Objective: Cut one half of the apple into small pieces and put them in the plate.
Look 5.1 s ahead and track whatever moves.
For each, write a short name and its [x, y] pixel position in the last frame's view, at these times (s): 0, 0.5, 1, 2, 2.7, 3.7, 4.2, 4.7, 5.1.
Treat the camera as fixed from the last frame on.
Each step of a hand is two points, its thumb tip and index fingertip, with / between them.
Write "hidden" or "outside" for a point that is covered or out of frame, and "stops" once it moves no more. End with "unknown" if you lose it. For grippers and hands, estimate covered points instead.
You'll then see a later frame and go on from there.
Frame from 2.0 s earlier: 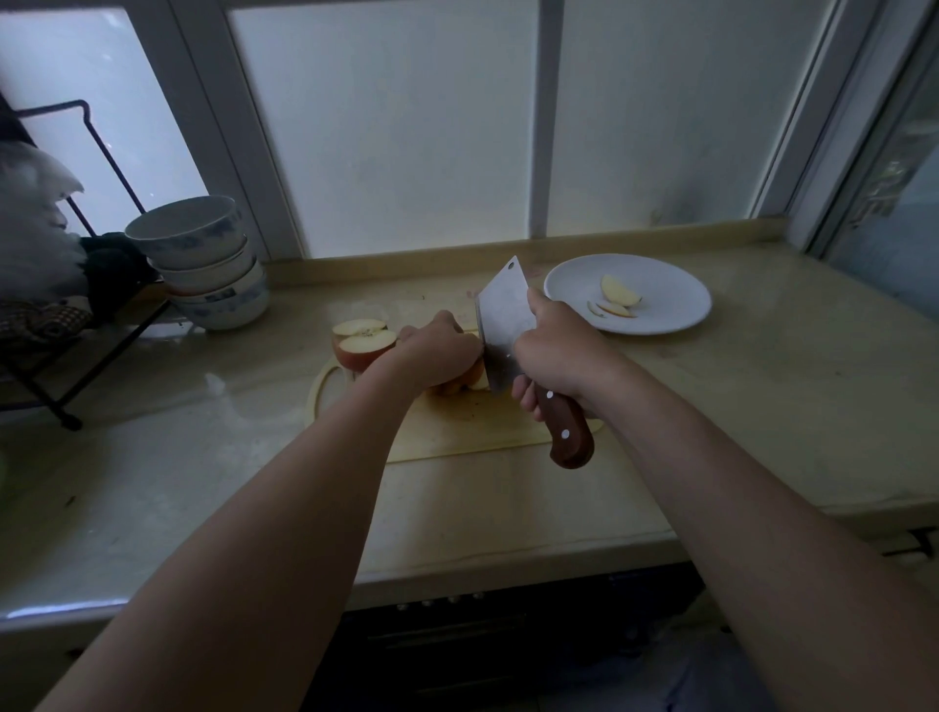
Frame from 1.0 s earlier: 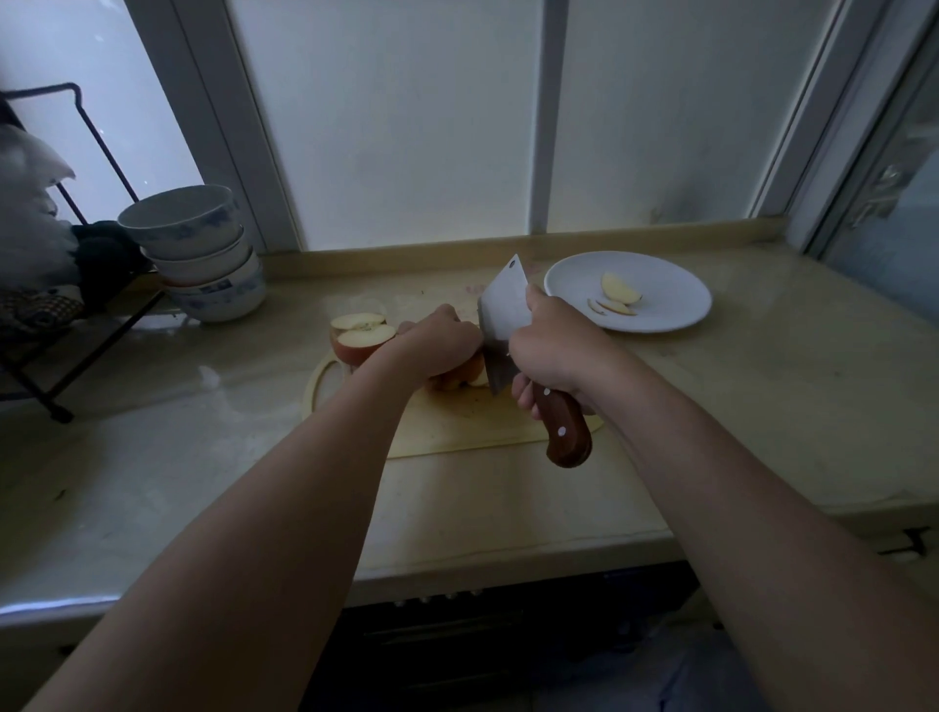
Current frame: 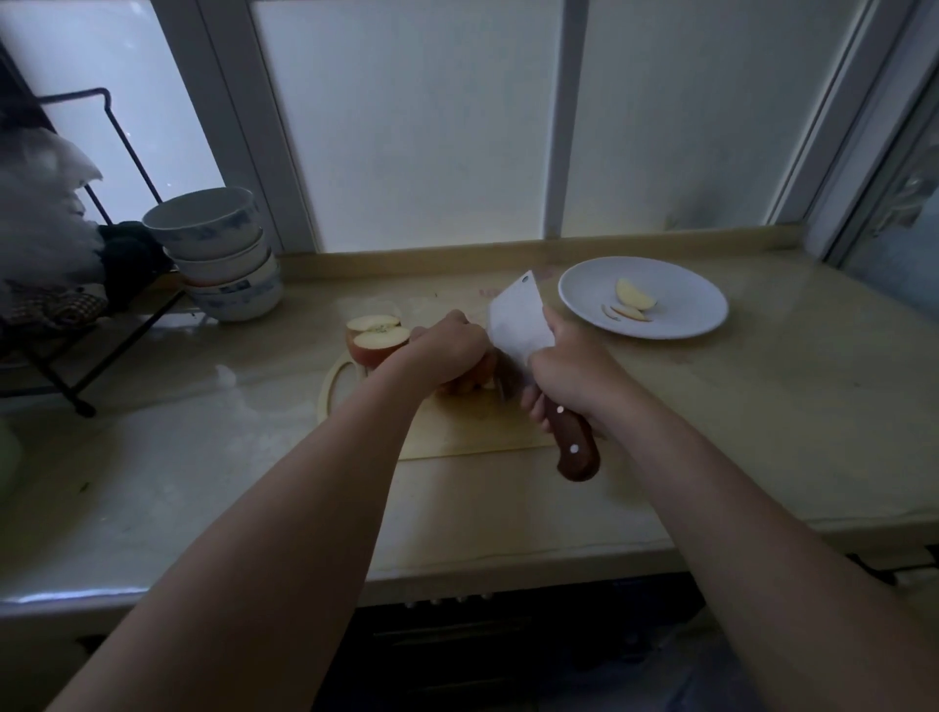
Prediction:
left hand: [480, 345]/[472, 357] [479, 343]/[471, 346] [478, 341]/[464, 335] [483, 337]/[468, 335] stops
right hand: [543, 367]/[534, 300] [554, 353]/[539, 288] [554, 352]/[540, 284] [545, 354]/[544, 277] [536, 367]/[533, 288] [552, 367]/[530, 295] [546, 351]/[539, 272] [544, 354]/[537, 275] [551, 368]/[539, 287]

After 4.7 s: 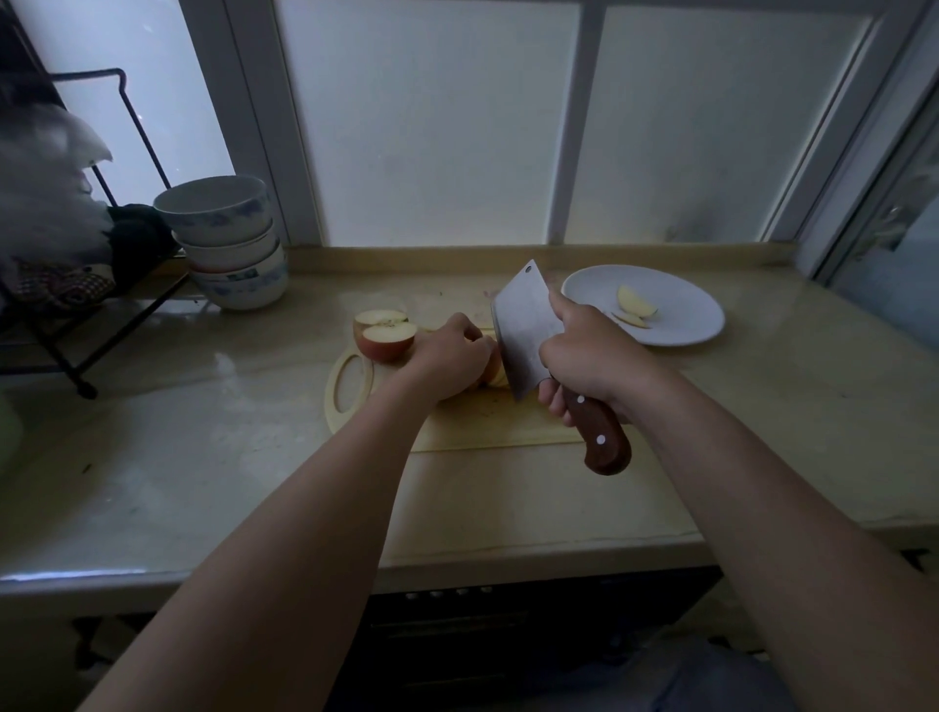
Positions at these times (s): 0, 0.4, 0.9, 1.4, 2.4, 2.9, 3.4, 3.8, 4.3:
cleaver with brown wooden handle: [530, 338] [533, 352] [511, 357] [524, 340] [532, 353] [513, 345] [500, 339] [510, 362] [528, 330]
right hand: [554, 353]/[548, 277] [561, 367]/[550, 289] [531, 384]/[522, 306] [550, 361]/[545, 285] [561, 370]/[551, 289] [539, 366]/[537, 289] [517, 370]/[517, 295] [536, 383]/[522, 312] [553, 348]/[551, 272]

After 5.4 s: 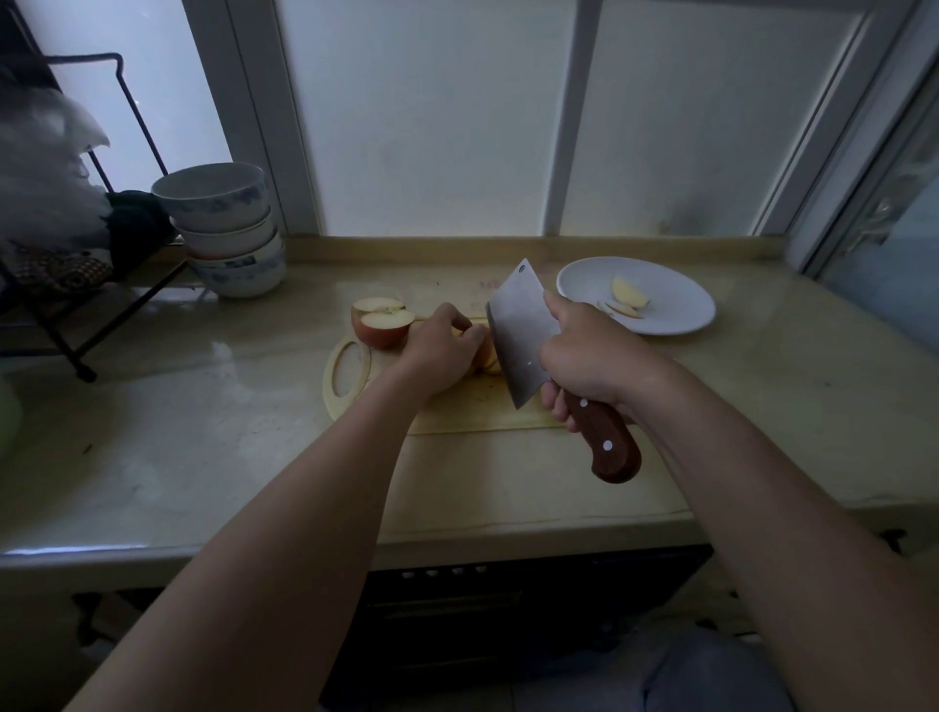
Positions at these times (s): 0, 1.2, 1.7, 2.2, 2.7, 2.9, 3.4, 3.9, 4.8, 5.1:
cleaver with brown wooden handle: [528, 342] [518, 318] [518, 332] [521, 344] [500, 341] [494, 336] [501, 354] [497, 350] [517, 320] [514, 320]
right hand: [556, 357]/[544, 279] [543, 336]/[539, 261] [547, 348]/[534, 268] [546, 356]/[539, 276] [526, 362]/[516, 285] [515, 363]/[509, 285] [529, 375]/[512, 294] [526, 375]/[513, 293] [546, 345]/[539, 259] [544, 344]/[534, 261]

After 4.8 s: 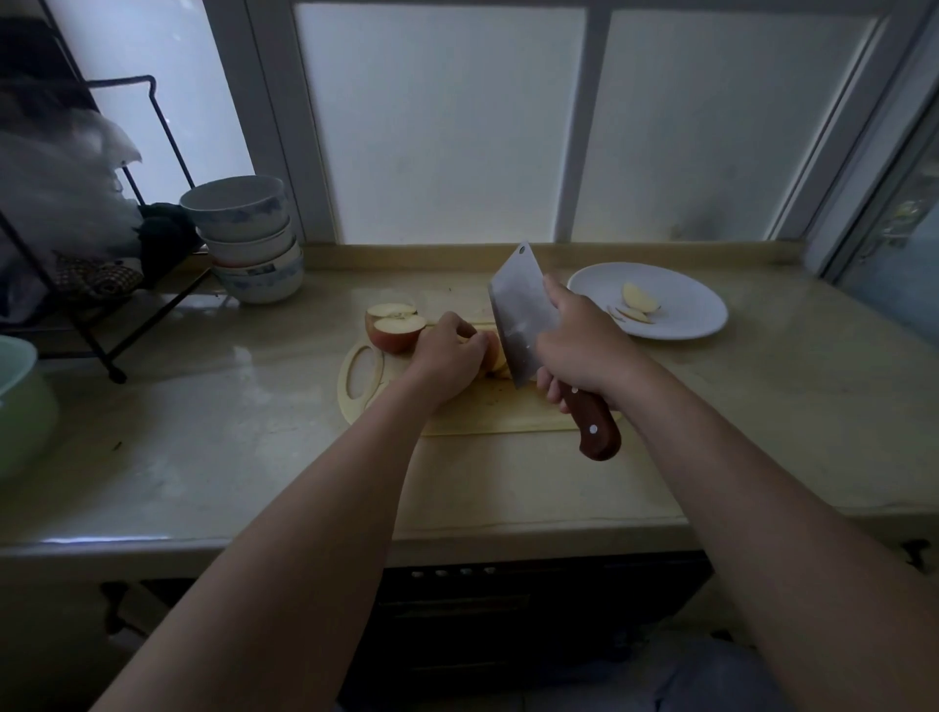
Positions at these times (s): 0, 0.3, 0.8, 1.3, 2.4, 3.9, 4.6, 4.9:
cleaver with brown wooden handle: [525, 324] [522, 325] [527, 346] [502, 355] [511, 320] [511, 341] [510, 324] [508, 332]
right hand: [553, 350]/[547, 265] [551, 349]/[542, 267] [554, 367]/[544, 280] [529, 376]/[518, 296] [539, 339]/[533, 263] [537, 364]/[525, 287] [535, 347]/[529, 266] [535, 360]/[526, 269]

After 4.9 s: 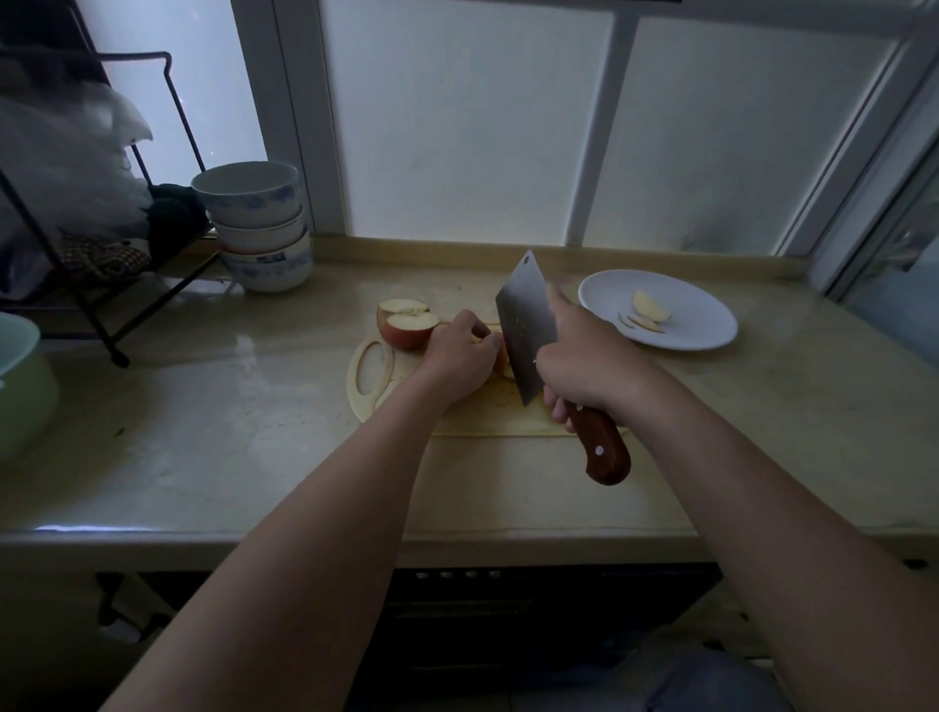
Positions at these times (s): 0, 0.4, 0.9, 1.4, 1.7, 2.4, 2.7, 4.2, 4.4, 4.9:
cleaver with brown wooden handle: [527, 335] [534, 354] [516, 353] [509, 348] [529, 381] [542, 314] [528, 317] [517, 356] [517, 358] [525, 325]
right hand: [554, 365]/[547, 272] [557, 391]/[551, 288] [540, 383]/[532, 291] [533, 372]/[522, 293] [559, 406]/[538, 318] [572, 338]/[563, 252] [556, 341]/[548, 258] [537, 382]/[525, 299] [541, 379]/[529, 299] [551, 349]/[542, 266]

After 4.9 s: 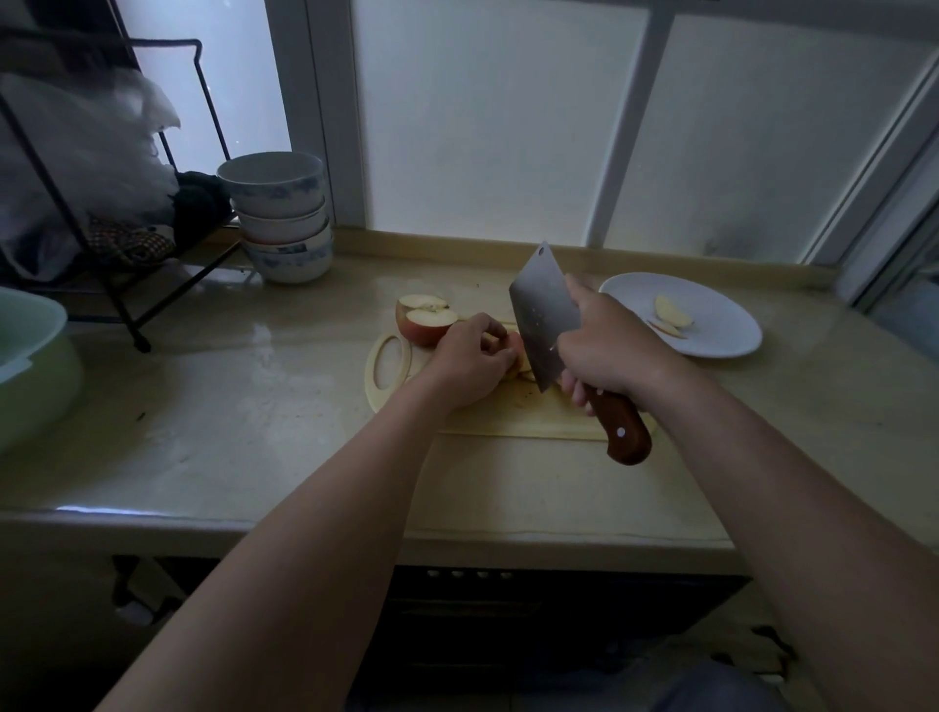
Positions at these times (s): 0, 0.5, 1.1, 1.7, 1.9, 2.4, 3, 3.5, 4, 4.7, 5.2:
cleaver with brown wooden handle: [547, 326] [545, 324] [554, 351] [559, 352] [558, 359] [530, 352] [552, 321] [541, 323] [544, 330] [540, 322] [536, 328]
right hand: [574, 350]/[566, 266] [572, 351]/[568, 264] [585, 369]/[565, 280] [590, 361]/[562, 279] [593, 373]/[563, 287] [559, 380]/[535, 292] [578, 351]/[569, 261] [569, 350]/[561, 261] [570, 360]/[560, 267] [559, 355]/[559, 265] [554, 363]/[554, 271]

